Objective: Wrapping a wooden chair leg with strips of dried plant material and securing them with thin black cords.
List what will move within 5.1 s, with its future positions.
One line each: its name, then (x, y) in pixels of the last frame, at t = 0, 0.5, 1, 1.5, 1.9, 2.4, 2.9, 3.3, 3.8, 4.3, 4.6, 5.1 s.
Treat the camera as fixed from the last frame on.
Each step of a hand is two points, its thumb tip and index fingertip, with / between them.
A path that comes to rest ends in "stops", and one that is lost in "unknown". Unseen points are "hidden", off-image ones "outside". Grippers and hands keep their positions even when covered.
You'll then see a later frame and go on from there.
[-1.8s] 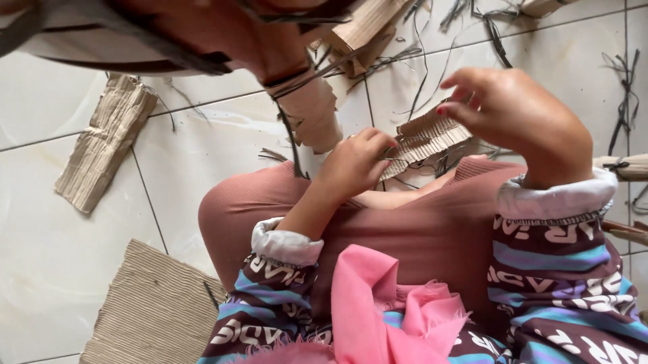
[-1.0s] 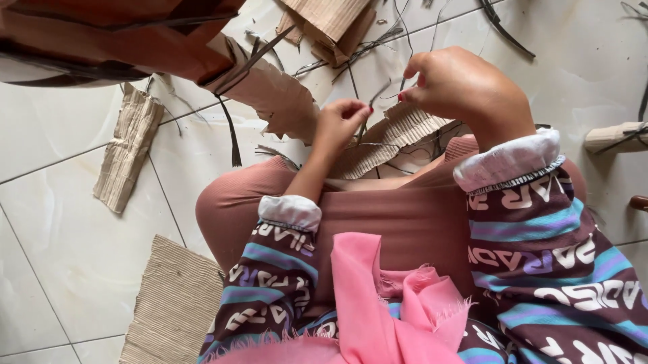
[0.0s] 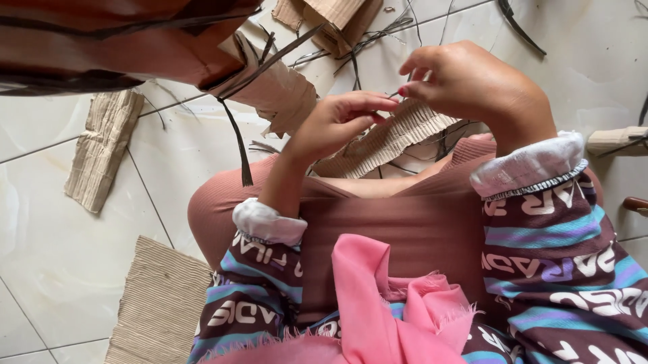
thin black cord: (393, 96) (368, 99) (295, 50) (247, 58) (253, 114) (276, 119) (282, 135) (289, 120) (275, 123) (278, 112) (281, 115) (289, 123)
left hand: (373, 122)/(393, 104) (327, 125)/(341, 113) (242, 81)/(244, 78) (189, 59)/(215, 48) (229, 125)/(243, 128) (279, 123)/(271, 114) (283, 132)/(281, 138) (279, 126)/(274, 138) (273, 122)/(266, 140) (263, 111)/(257, 132) (268, 119)/(260, 122) (273, 117)/(276, 110)
right hand: (413, 89)/(409, 74) (404, 97)/(405, 93) (357, 15)/(352, 12) (313, 44)/(307, 42) (305, 95)/(303, 98) (291, 130)/(291, 134) (281, 156)/(279, 160) (314, 111)/(315, 123) (281, 122)/(277, 127) (296, 102)/(285, 112) (293, 121)/(288, 127) (310, 123)/(304, 127)

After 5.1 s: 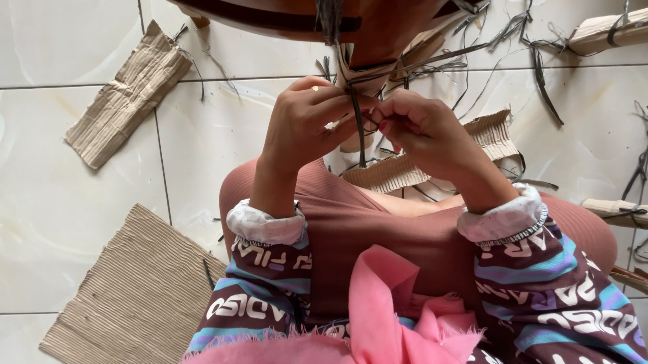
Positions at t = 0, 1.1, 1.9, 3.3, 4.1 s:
left hand: (365, 110)/(372, 103) (373, 122)/(376, 125) (375, 123)/(373, 123) (372, 128)/(368, 130) (375, 122)/(370, 126)

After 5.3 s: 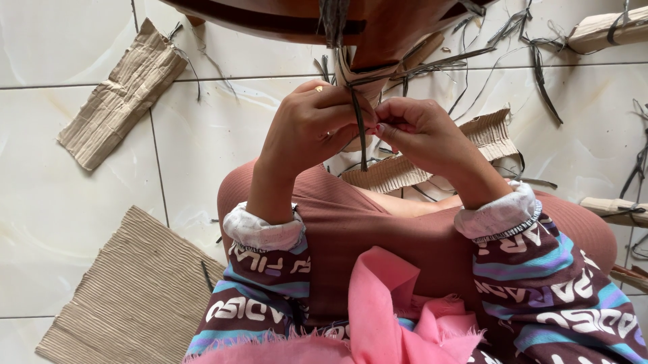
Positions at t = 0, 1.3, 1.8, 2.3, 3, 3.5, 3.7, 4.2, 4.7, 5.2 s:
thin black cord: (373, 123) (364, 120) (359, 130) (363, 115) (375, 102) (389, 112) (387, 108) (390, 105) (378, 114) (373, 101)
left hand: (372, 118)/(367, 126) (356, 122)/(358, 126) (339, 137)/(346, 141) (321, 145)/(323, 159) (369, 154)/(379, 155) (373, 129)/(393, 120) (375, 130)/(392, 120) (367, 121)/(385, 108) (369, 109)/(381, 106) (373, 116)/(376, 122)
right hand: (376, 131)/(371, 132) (376, 130)/(372, 130) (376, 127)/(372, 123) (392, 96)/(391, 103) (413, 109)/(406, 101) (399, 133)/(392, 126) (398, 117)/(401, 96) (417, 108)/(404, 106) (371, 117)/(381, 105) (373, 118)/(366, 113)

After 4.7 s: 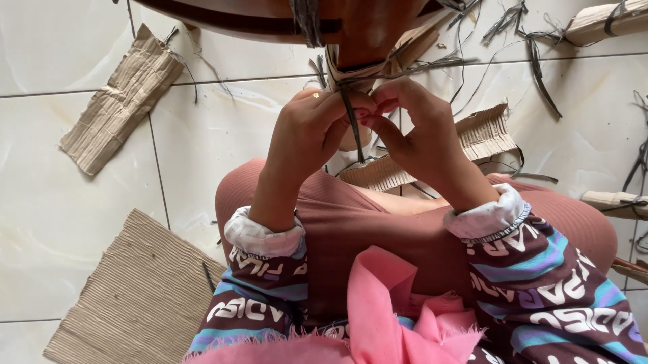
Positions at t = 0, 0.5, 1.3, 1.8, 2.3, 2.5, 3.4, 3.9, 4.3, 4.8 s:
thin black cord: (369, 111) (364, 99) (366, 100) (364, 101) (364, 101) (363, 101) (363, 99) (354, 108) (362, 111) (356, 111)
left hand: (359, 107)/(371, 104) (362, 113)/(366, 119) (362, 117)/(370, 119) (357, 118)/(368, 115) (356, 114)/(367, 112) (355, 114)/(364, 114) (357, 121)/(366, 130) (373, 170)/(377, 155) (348, 116)/(351, 107) (346, 108)/(350, 111)
right hand: (362, 115)/(372, 102) (365, 116)/(358, 111) (363, 116)/(367, 117) (363, 116)/(368, 115) (360, 117)/(365, 115) (360, 118)/(367, 115) (359, 123)/(359, 116) (345, 130)/(357, 134) (363, 116)/(353, 116) (359, 112)/(365, 111)

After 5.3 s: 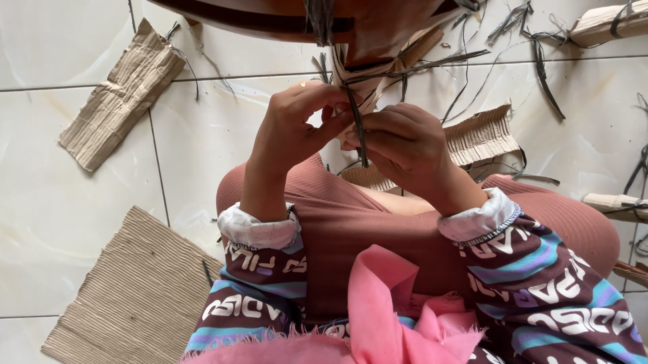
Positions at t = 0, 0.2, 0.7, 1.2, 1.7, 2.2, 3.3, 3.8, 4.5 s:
left hand: (352, 110)/(352, 106) (352, 111)/(352, 118) (352, 113)/(342, 124) (356, 112)/(357, 120) (357, 115)/(354, 117) (356, 119)/(351, 120) (357, 123)/(347, 116) (358, 120)/(350, 116) (350, 125)/(350, 118)
right hand: (352, 131)/(351, 141) (355, 126)/(347, 134) (348, 127)/(347, 120) (361, 113)/(353, 95) (360, 106)/(355, 108) (358, 100)/(358, 107) (365, 107)/(363, 115) (364, 107)/(357, 115) (364, 113)/(361, 121)

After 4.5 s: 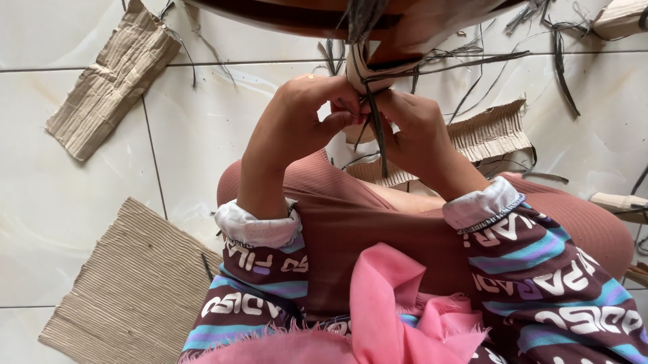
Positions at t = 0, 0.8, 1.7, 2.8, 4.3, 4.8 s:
thin black cord: (364, 107) (365, 101) (364, 107) (365, 80) stops
left hand: (357, 118)/(358, 111) (352, 132)/(354, 123) (357, 113)/(360, 119) (355, 87)/(351, 81) (343, 120)/(336, 107) (397, 183)/(393, 173)
right hand: (371, 106)/(368, 114) (387, 100)/(381, 99) (371, 118)/(372, 130) (367, 97)/(357, 95) (469, 133)/(480, 96) (438, 137)/(435, 124)

